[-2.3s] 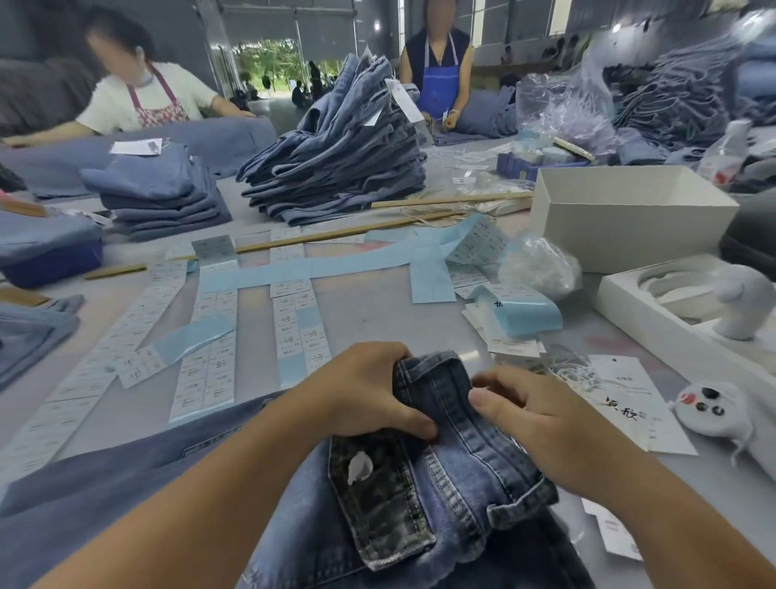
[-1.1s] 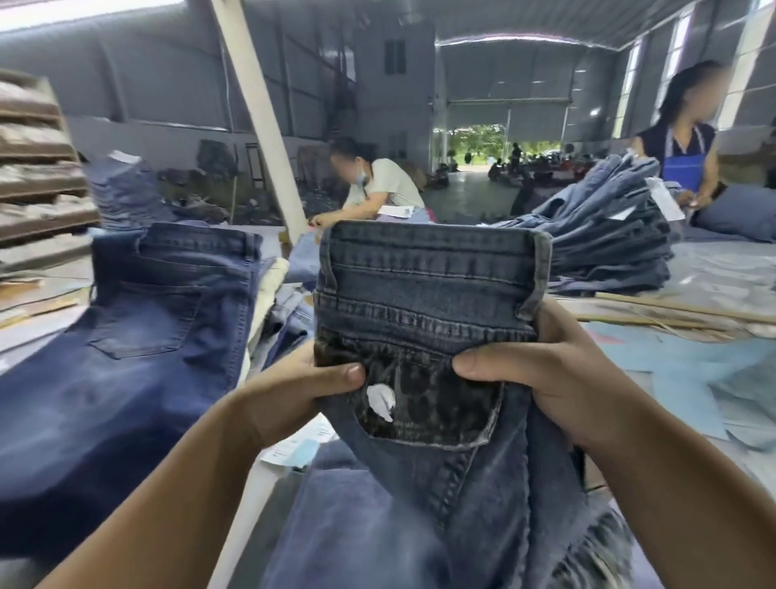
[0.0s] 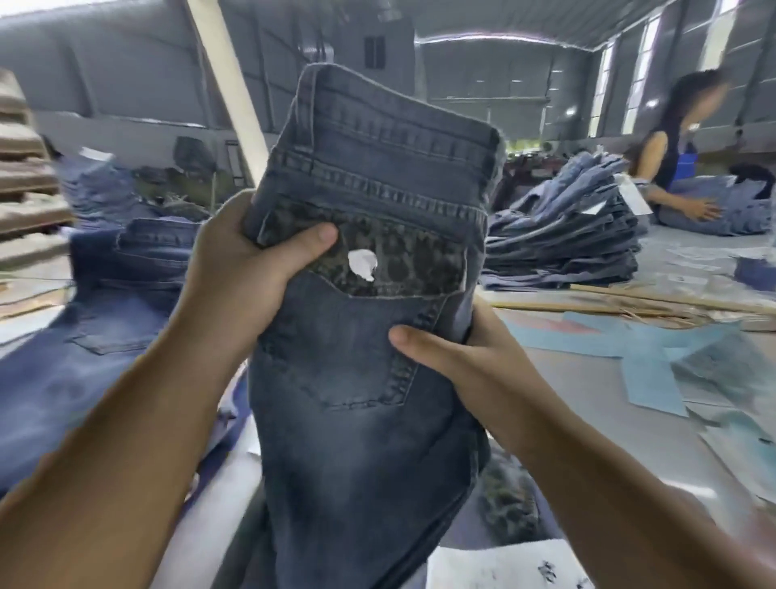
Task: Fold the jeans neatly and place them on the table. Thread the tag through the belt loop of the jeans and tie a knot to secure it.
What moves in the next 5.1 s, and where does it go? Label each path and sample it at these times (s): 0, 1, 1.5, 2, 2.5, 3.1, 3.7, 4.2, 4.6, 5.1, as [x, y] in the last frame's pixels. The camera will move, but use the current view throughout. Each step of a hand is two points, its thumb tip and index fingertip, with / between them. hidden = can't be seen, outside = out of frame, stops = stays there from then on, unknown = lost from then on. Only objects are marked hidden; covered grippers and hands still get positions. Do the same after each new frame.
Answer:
blue jeans with camouflage pocket flap and white-wrapped button: [358, 389] [151, 327] [142, 349] [120, 343] [104, 333] [200, 326] hidden hidden hidden hidden
blue jeans with camouflage pocket flap: [331, 502] [331, 502] [331, 502] [331, 502] [331, 502] [331, 502] outside outside outside outside
white hang tag with string: [497, 568] [497, 568] [497, 568] [497, 568] [497, 568] [497, 568] outside [514, 577] outside outside
left hand: [331, 228]/[315, 207] [133, 260]/[107, 236] [136, 338]/[114, 339] [91, 333]/[64, 341] [156, 340]/[118, 318] [497, 449]/[472, 420] outside [608, 532]/[622, 547] [632, 529]/[635, 510] [633, 528]/[635, 508]
right hand: [391, 330]/[394, 288] [187, 270]/[218, 253] [199, 303]/[225, 281] [184, 304]/[210, 274] [188, 338]/[208, 293] [511, 470]/[521, 434] outside/[643, 577] [610, 554]/[610, 566] [647, 540]/[650, 554] [642, 554]/[651, 588]

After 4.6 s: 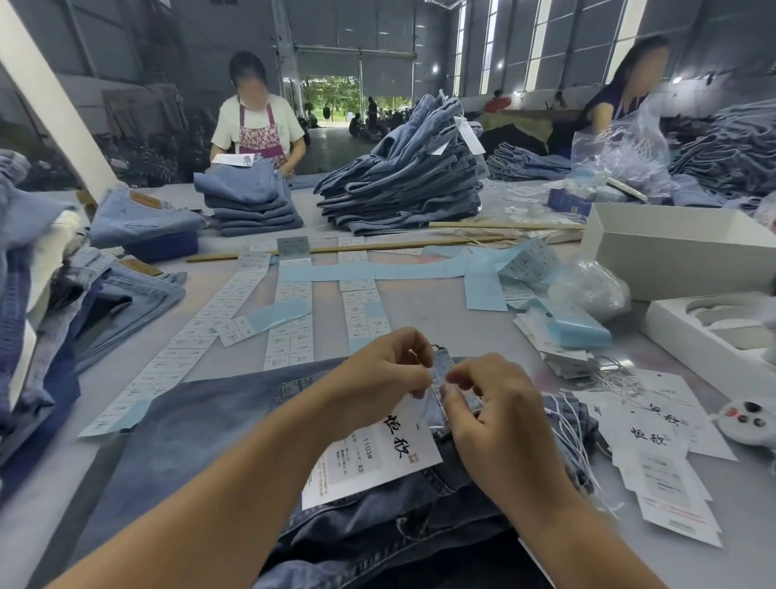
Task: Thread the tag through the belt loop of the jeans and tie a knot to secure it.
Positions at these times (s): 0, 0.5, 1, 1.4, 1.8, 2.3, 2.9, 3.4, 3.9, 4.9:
blue jeans with camouflage pocket flap: [327, 461] [315, 461] [308, 457] [306, 455] [308, 459] [308, 463] [307, 480] [307, 482] [302, 471] [304, 479]
white hang tag with string: [370, 457] [383, 472] [395, 511] [391, 529] [408, 545] [406, 541] [405, 551] [407, 510] [393, 501] [343, 454]
left hand: [430, 382]/[433, 368] [437, 384]/[437, 368] [429, 378]/[435, 371] [451, 443]/[466, 409] [432, 442]/[455, 423] [435, 427]/[425, 430] [420, 488]/[398, 480] [401, 423]/[388, 423] [436, 425]/[438, 425] [365, 365]/[377, 373]
right hand: [442, 387]/[443, 396] [443, 401]/[448, 422] [452, 427]/[431, 413] [486, 430]/[458, 412] [485, 431]/[457, 417] [443, 440]/[446, 429] [451, 438]/[442, 435] [454, 433]/[444, 429] [453, 432]/[444, 409] [459, 462]/[471, 469]

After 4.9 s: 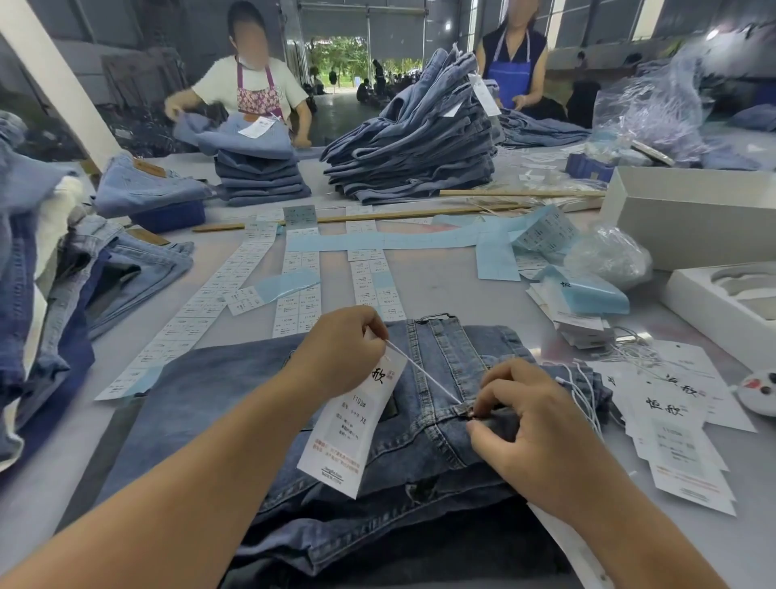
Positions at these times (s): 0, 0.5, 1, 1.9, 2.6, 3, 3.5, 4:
blue jeans with camouflage pocket flap: [315, 443] [288, 414] stops
white hang tag with string: [352, 419] [403, 397] [461, 423] [435, 452] [500, 430] [570, 424] [663, 406] [658, 402]
left hand: [374, 332]/[386, 339] [419, 297]/[423, 302] [467, 319]/[468, 318] [455, 361]/[455, 359] [529, 358]/[537, 357] [586, 357]/[597, 357] [631, 350]/[630, 355] [624, 354]/[623, 355]
right hand: [469, 428]/[481, 435] [460, 376]/[453, 373] [528, 314]/[493, 311] [481, 364]/[470, 355] [532, 341]/[515, 346] [604, 332]/[596, 348] [635, 336]/[627, 343] [647, 337]/[652, 345]

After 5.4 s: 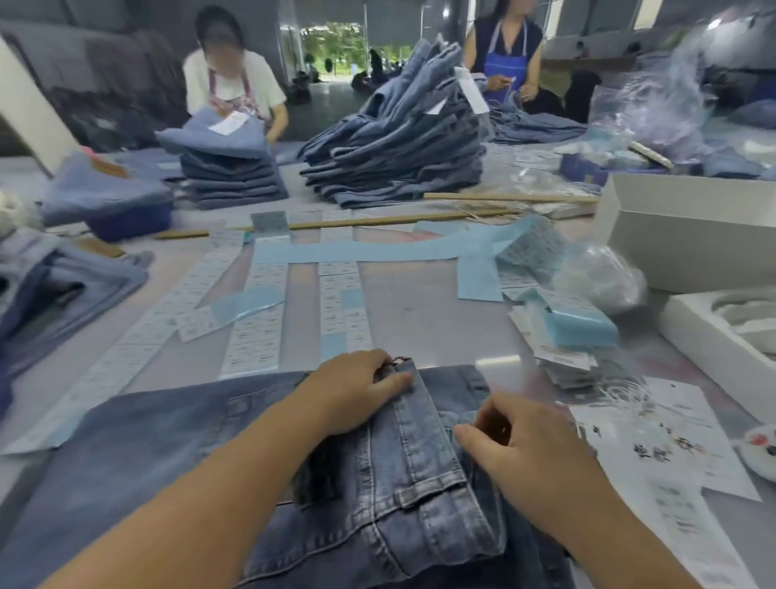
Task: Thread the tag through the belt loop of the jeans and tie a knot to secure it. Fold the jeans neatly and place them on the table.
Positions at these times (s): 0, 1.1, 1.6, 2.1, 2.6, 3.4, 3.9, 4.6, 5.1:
blue jeans with camouflage pocket flap: [309, 486] [314, 478] [317, 438] [267, 416] [113, 374] outside outside [165, 407] [145, 493]
left hand: [411, 373]/[389, 376] [381, 422]/[381, 382] [322, 307]/[304, 284] [142, 250]/[127, 206] outside outside outside [33, 179]/[56, 180] [57, 402]/[118, 391]
right hand: [454, 421]/[483, 438] [394, 449]/[450, 409] [363, 432]/[453, 334] [218, 346]/[305, 242] outside outside outside outside/[42, 259] [77, 430]/[139, 278]

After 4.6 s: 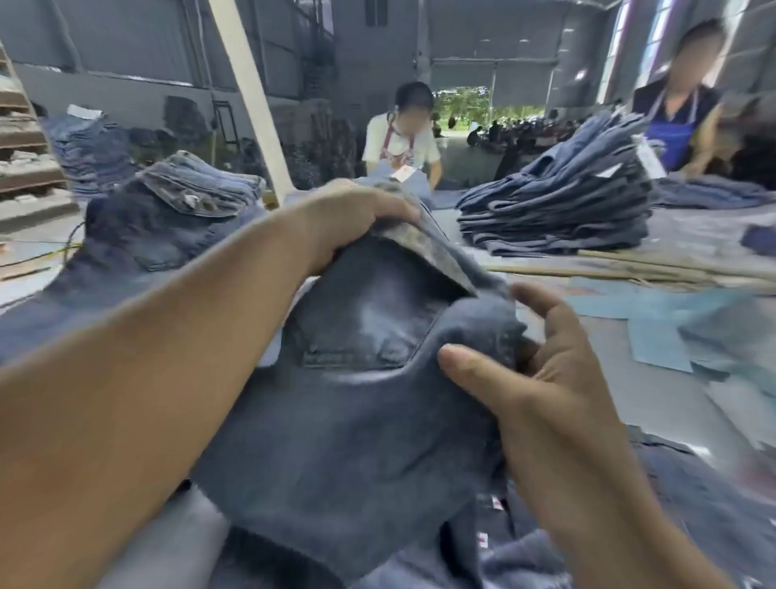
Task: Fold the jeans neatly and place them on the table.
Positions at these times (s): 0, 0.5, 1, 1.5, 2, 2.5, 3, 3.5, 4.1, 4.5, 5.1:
blue jeans with camouflage pocket flap: [358, 401] [359, 473] [383, 496] [384, 527] [285, 498] [283, 497] [272, 406] [214, 308] [149, 272] [113, 238] [129, 233]
left hand: [423, 223]/[427, 223] [415, 373]/[436, 375] [456, 373]/[445, 367] [331, 450]/[315, 456] [247, 358]/[275, 360] [283, 420]/[304, 406] [238, 356]/[250, 335] [184, 223]/[183, 203] [122, 285]/[150, 283] [64, 186]/[79, 177] [102, 221]/[84, 222]
right hand: [445, 358]/[496, 278] [481, 394]/[498, 297] [486, 409]/[465, 388] [399, 430]/[409, 371] [277, 425]/[286, 413] [272, 416]/[269, 402] [269, 309]/[304, 275] [256, 272]/[254, 247] [188, 221]/[182, 190] [152, 247]/[143, 219] [175, 218]/[189, 205]

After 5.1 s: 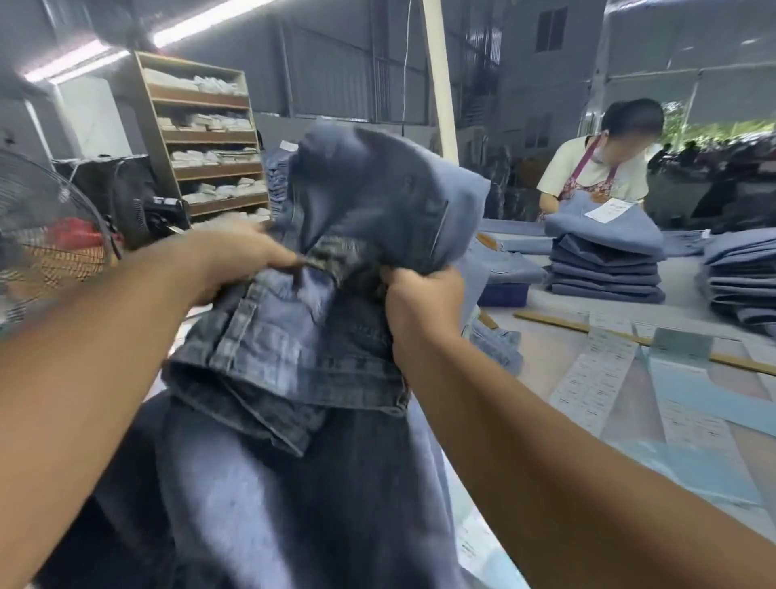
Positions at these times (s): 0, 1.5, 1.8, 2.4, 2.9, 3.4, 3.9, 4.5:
blue jeans with camouflage pocket flap: [333, 298] [303, 345] [310, 378] [309, 346] [313, 353] [337, 403] hidden hidden
left hand: [305, 272]/[287, 272] [247, 326]/[268, 320] [274, 381]/[260, 384] [254, 310]/[230, 305] [270, 349]/[237, 323] outside/[615, 519] unknown
right hand: [383, 275]/[398, 257] [355, 344]/[392, 332] [365, 385]/[415, 354] [348, 318]/[377, 302] [360, 352]/[416, 327] outside/[682, 555] unknown

